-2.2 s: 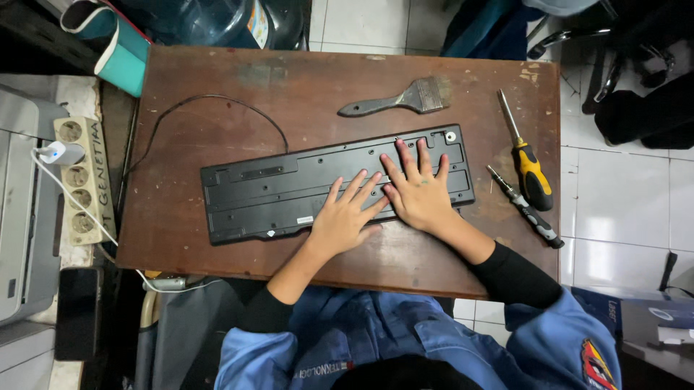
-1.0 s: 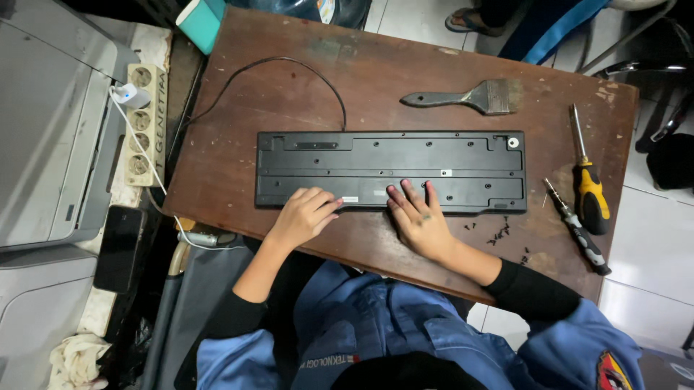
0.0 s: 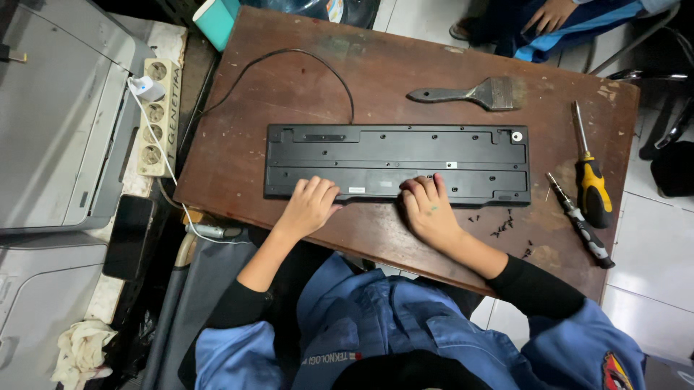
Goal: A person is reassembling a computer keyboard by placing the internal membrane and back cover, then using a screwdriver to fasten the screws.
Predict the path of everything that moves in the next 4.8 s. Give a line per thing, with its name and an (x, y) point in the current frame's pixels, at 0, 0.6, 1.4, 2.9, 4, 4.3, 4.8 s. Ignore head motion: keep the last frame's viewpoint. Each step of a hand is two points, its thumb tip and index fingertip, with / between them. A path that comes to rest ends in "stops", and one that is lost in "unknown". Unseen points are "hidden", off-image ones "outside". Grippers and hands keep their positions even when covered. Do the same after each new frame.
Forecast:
black keyboard: (397, 165) (396, 164) (413, 154) (421, 182) (406, 173) (420, 174) (416, 177)
left hand: (343, 212)/(338, 195) (338, 210)/(338, 201) (311, 214)/(306, 197) (323, 264)/(317, 238) (284, 199)/(266, 200) (286, 193)/(281, 193) (309, 243)/(307, 260)
right hand: (406, 207)/(406, 199) (404, 209)/(404, 204) (350, 216)/(341, 196) (356, 250)/(354, 229) (326, 185)/(320, 171) (273, 173)/(288, 162) (271, 179)/(285, 173)

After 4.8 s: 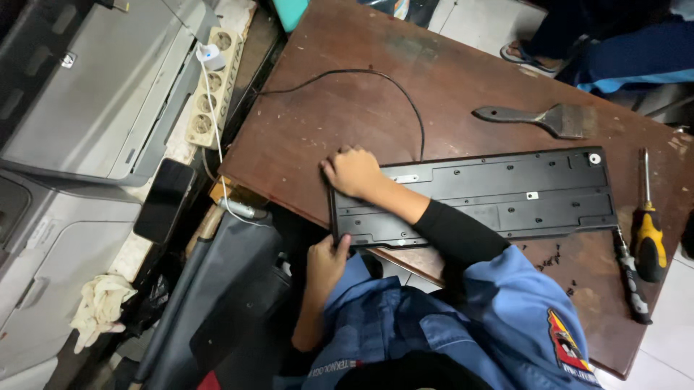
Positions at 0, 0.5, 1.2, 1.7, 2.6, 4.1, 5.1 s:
black keyboard: (473, 198) (474, 197) (437, 183) (441, 182) (456, 179) (465, 181) (462, 183)
left hand: (350, 243)/(343, 259) (341, 224)/(342, 216) (307, 190)/(299, 189) (415, 232)/(428, 207) (477, 230)/(474, 212) (483, 218)/(473, 191) (471, 228)/(469, 202)
right hand: (325, 172)/(337, 169) (321, 163)/(337, 167) (405, 168)/(404, 156) (459, 161)/(466, 150) (502, 240)/(515, 208) (528, 224)/(539, 201) (579, 247)/(595, 215)

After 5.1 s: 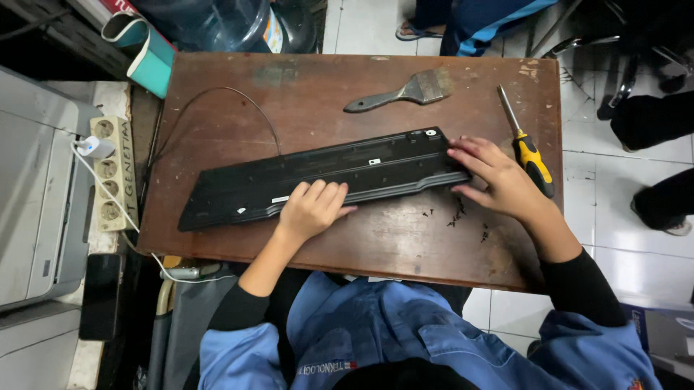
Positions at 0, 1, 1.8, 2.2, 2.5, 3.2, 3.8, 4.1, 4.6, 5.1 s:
yellow and black screwdriver: (526, 152) (526, 152) (526, 152) (526, 152) (526, 152) (524, 150) (537, 142) (547, 147) (552, 150) (563, 162)
small black screw: (425, 212) (425, 212) (425, 212) (425, 212) (425, 212) (425, 212) (427, 215) (422, 219) (445, 187) (444, 182)
left hand: (356, 214)/(347, 192) (385, 225)/(391, 202) (363, 148)/(349, 141) (373, 145)/(355, 142) (353, 164)/(341, 135) (376, 190)/(379, 178) (417, 219)/(420, 225) (423, 227)/(426, 222) (438, 195)/(447, 191) (442, 193)/(446, 189)
right hand: (450, 195)/(447, 162) (437, 158)/(438, 158) (424, 106)/(431, 121) (434, 97)/(440, 115) (432, 118)/(440, 120) (521, 183)/(542, 176) (545, 157)/(580, 147) (567, 157)/(586, 150) (579, 158)/(596, 147) (605, 167)/(619, 151)

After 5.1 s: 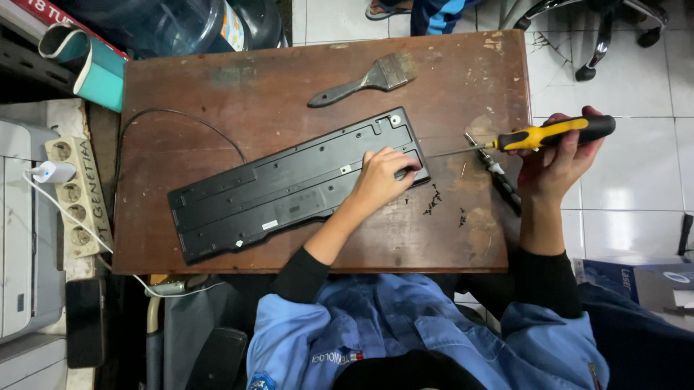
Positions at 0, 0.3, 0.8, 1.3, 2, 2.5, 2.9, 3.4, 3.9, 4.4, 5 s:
yellow and black screwdriver: (531, 138) (530, 142) (526, 144) (536, 117) (494, 121) stops
gray and black precision screwdriver: (496, 173) (496, 173) (496, 173) (496, 173) (501, 174) (500, 148) (511, 134) (513, 134) (511, 134) (540, 153) (556, 153)
left hand: (416, 180)/(419, 176) (414, 182)/(415, 173) (417, 182)/(419, 178) (413, 180)/(418, 178) (412, 180)/(415, 176) (412, 183)/(415, 180) (419, 183)/(418, 184) (410, 173)/(404, 186) (409, 175)/(406, 183) (413, 181)/(411, 180) (398, 202)/(404, 204)
right hand: (574, 138)/(588, 119) (572, 142)/(586, 118) (565, 141)/(581, 118) (561, 123)/(588, 120) (500, 191)/(514, 179) (520, 182)/(510, 156) (525, 169)/(524, 147) (526, 171)/(525, 148) (525, 169)/(525, 146) (548, 164)/(573, 152) (575, 162)/(598, 154)

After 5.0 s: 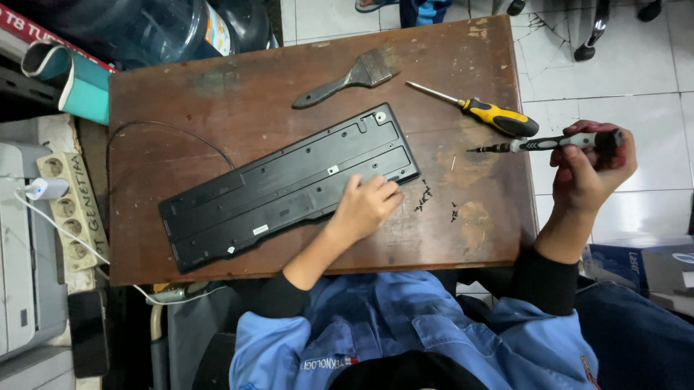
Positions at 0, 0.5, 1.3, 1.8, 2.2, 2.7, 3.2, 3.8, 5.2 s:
gray and black precision screwdriver: (548, 143) (547, 145) (540, 144) (541, 143) (543, 143) (547, 143) (549, 146) (553, 145) (455, 142)
small black screw: (399, 198) (396, 210) (358, 165) (391, 141) (393, 140) hidden hidden hidden hidden
small black screw: hidden hidden hidden (423, 181) (423, 181) (425, 183) (427, 185) (376, 115) (382, 120)
left hand: (389, 199)/(395, 201) (392, 206)/(389, 219) (358, 175)/(359, 172) (386, 150)/(387, 150) (380, 152)/(379, 160) (412, 181)/(419, 185) (421, 177)/(423, 189) (377, 126)/(379, 120) (385, 134)/(385, 128)
right hand: (569, 150)/(593, 141) (568, 149)/(593, 142) (559, 150)/(584, 141) (554, 150)/(581, 141) (558, 150)/(586, 141) (561, 150)/(586, 142) (563, 151)/(590, 143) (562, 154)/(590, 144) (467, 153)/(476, 126)

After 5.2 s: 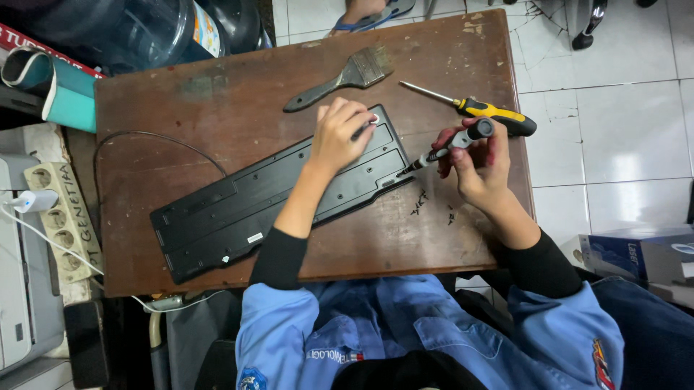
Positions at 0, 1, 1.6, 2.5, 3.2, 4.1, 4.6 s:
gray and black precision screwdriver: (447, 148) (415, 162) (391, 165) (383, 154) (416, 164) (431, 125) (432, 125)
left hand: (378, 135)/(377, 130) (400, 186)/(404, 171) (402, 187)/(398, 179) (418, 174)/(418, 152) (419, 190)/(424, 164) (374, 181)/(384, 161) (376, 178)/(381, 157)
right hand: (459, 156)/(468, 129) (411, 169)/(433, 146) (411, 174)/(385, 159) (390, 196)/(375, 163) (419, 174)/(421, 152) (451, 119)/(458, 103) (453, 117)/(459, 102)

